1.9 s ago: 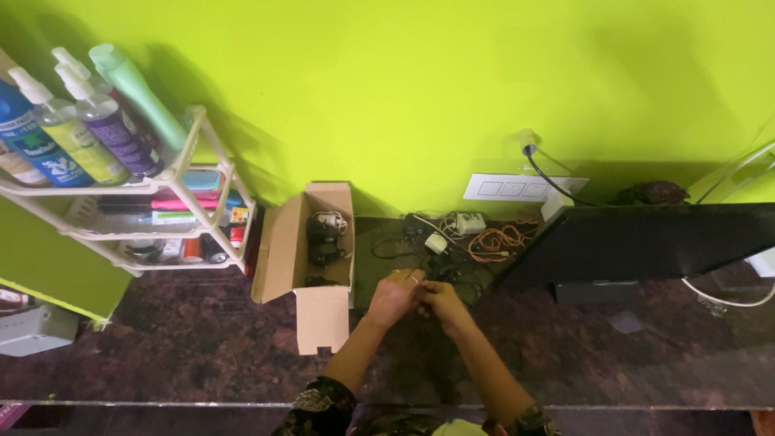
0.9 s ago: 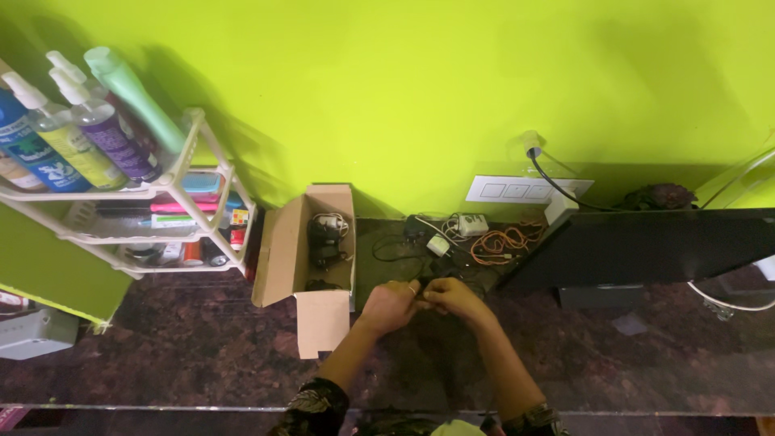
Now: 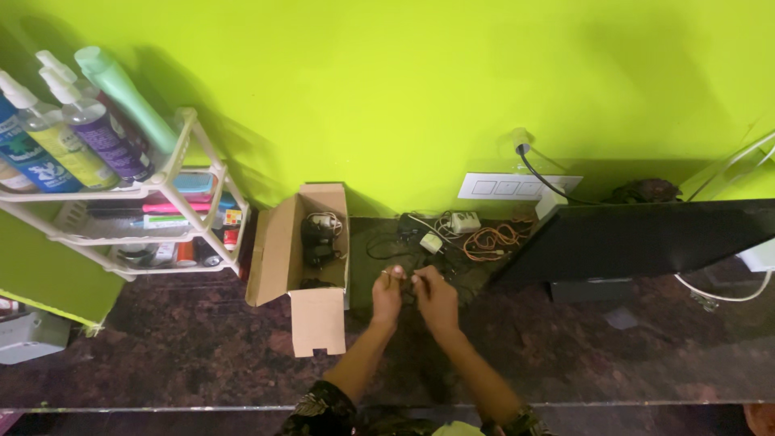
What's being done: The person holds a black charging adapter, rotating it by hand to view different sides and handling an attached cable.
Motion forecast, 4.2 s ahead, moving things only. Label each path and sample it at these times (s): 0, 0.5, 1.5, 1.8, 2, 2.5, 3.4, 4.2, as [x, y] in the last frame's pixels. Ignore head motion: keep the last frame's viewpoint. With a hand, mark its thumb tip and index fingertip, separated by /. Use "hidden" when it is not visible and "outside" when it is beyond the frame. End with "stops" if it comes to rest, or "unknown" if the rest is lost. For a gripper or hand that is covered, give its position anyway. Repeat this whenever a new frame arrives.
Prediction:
black charging adapter with cable: [407, 288] [398, 285] [406, 274] [406, 275] [405, 278] [399, 283] [391, 274] [408, 280]
left hand: [396, 268]/[403, 277] [384, 263]/[394, 266] [407, 248]/[403, 257] [399, 249]/[398, 262] [395, 249]/[401, 260] [391, 249]/[395, 263] [392, 249]/[395, 256] [411, 275]/[408, 272]
right hand: [416, 277]/[419, 274] [404, 293]/[403, 287] [416, 301]/[422, 301] [416, 304]/[416, 301] [411, 305]/[412, 302] [400, 311]/[403, 308] [394, 303]/[397, 298] [404, 293]/[403, 297]

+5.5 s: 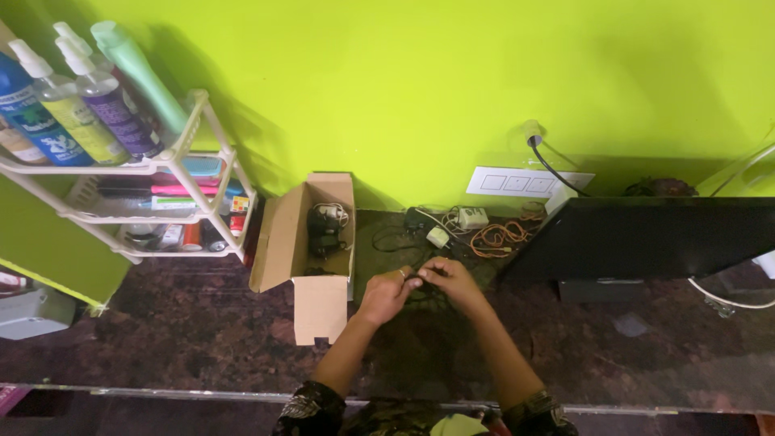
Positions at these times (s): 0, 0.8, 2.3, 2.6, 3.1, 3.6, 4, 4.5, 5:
black charging adapter with cable: [415, 279] [401, 272] [392, 282] [403, 285] [412, 281] [419, 276] [426, 281] [424, 276] [434, 276]
left hand: [419, 282]/[409, 277] [388, 254]/[398, 265] [375, 243]/[383, 252] [398, 253]/[398, 258] [412, 265]/[406, 268] [418, 270]/[411, 273] [431, 295]/[423, 279] [407, 269]/[406, 260] [357, 232]/[358, 227]
right hand: [422, 274]/[421, 277] [409, 267]/[409, 261] [399, 299]/[404, 296] [402, 297]/[407, 292] [407, 292]/[411, 292] [418, 281]/[423, 280] [424, 285]/[433, 289] [439, 277]/[443, 285] [463, 282]/[465, 277]

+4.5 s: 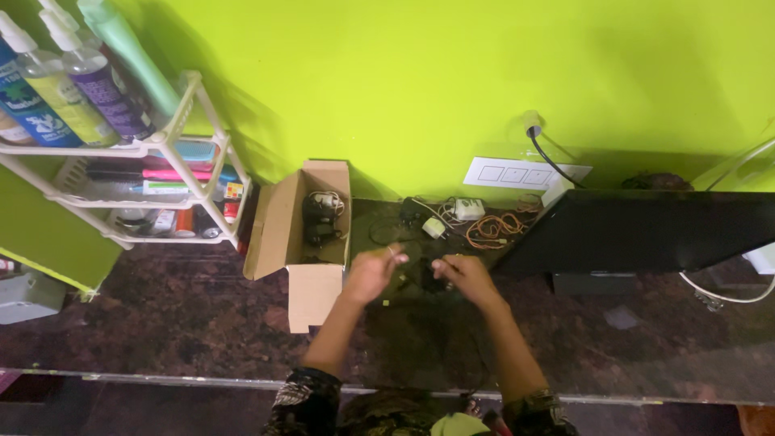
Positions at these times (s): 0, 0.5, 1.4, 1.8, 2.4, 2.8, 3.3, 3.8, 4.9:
black charging adapter with cable: [419, 266] [429, 267] [415, 255] [416, 242] [394, 248] [396, 249] [386, 250] [372, 246] [374, 242]
left hand: [402, 259]/[401, 250] [352, 221]/[353, 216] [359, 227]/[362, 230] [366, 230]/[369, 236] [387, 238]/[393, 244] [391, 243]/[398, 259] [373, 233]/[387, 250] [349, 228]/[368, 237] [355, 225]/[375, 233]
right hand: [434, 268]/[437, 276] [457, 273]/[460, 268] [437, 253]/[442, 251] [443, 232]/[443, 233] [408, 239]/[407, 219] [406, 240]/[402, 232] [398, 244]/[400, 242] [382, 256]/[391, 257] [379, 260]/[385, 247]

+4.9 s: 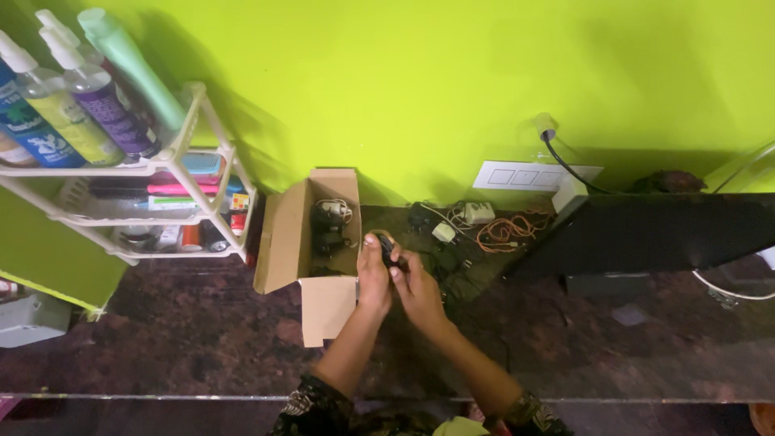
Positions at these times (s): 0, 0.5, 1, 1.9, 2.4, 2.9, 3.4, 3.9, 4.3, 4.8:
black charging adapter with cable: [387, 251] [399, 251] [406, 271] [403, 295] [392, 290] [381, 301] [381, 296] [404, 313] [405, 316] [398, 315]
left hand: [368, 235]/[388, 242] [392, 239]/[401, 239] [402, 257]/[409, 269] [395, 276]/[407, 292] [407, 292]/[404, 300] [375, 288]/[386, 301] [363, 290]/[380, 298] [376, 303]/[393, 297] [373, 298]/[389, 301] [364, 297]/[378, 302]
right hand: [393, 269]/[399, 256] [405, 270]/[408, 257] [415, 286]/[417, 273] [405, 291]/[409, 288] [398, 289]/[402, 285] [383, 275]/[387, 273] [387, 283]/[383, 279] [409, 306]/[403, 299] [418, 314]/[404, 306] [415, 316]/[416, 309]

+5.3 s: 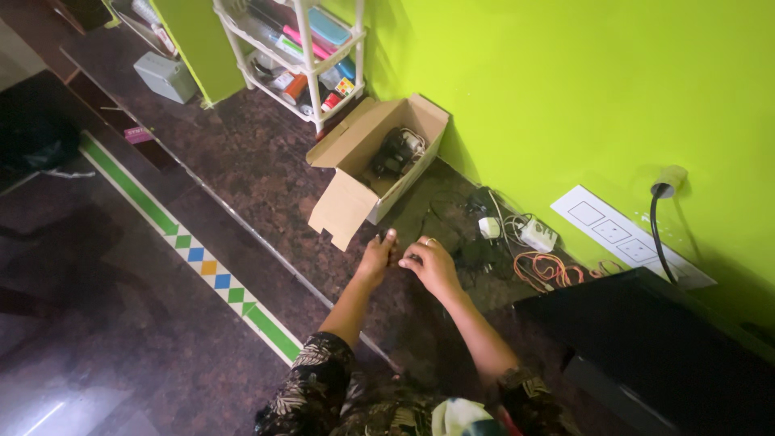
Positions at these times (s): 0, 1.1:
right hand: [400, 264]/[409, 259] [405, 234]/[406, 232]

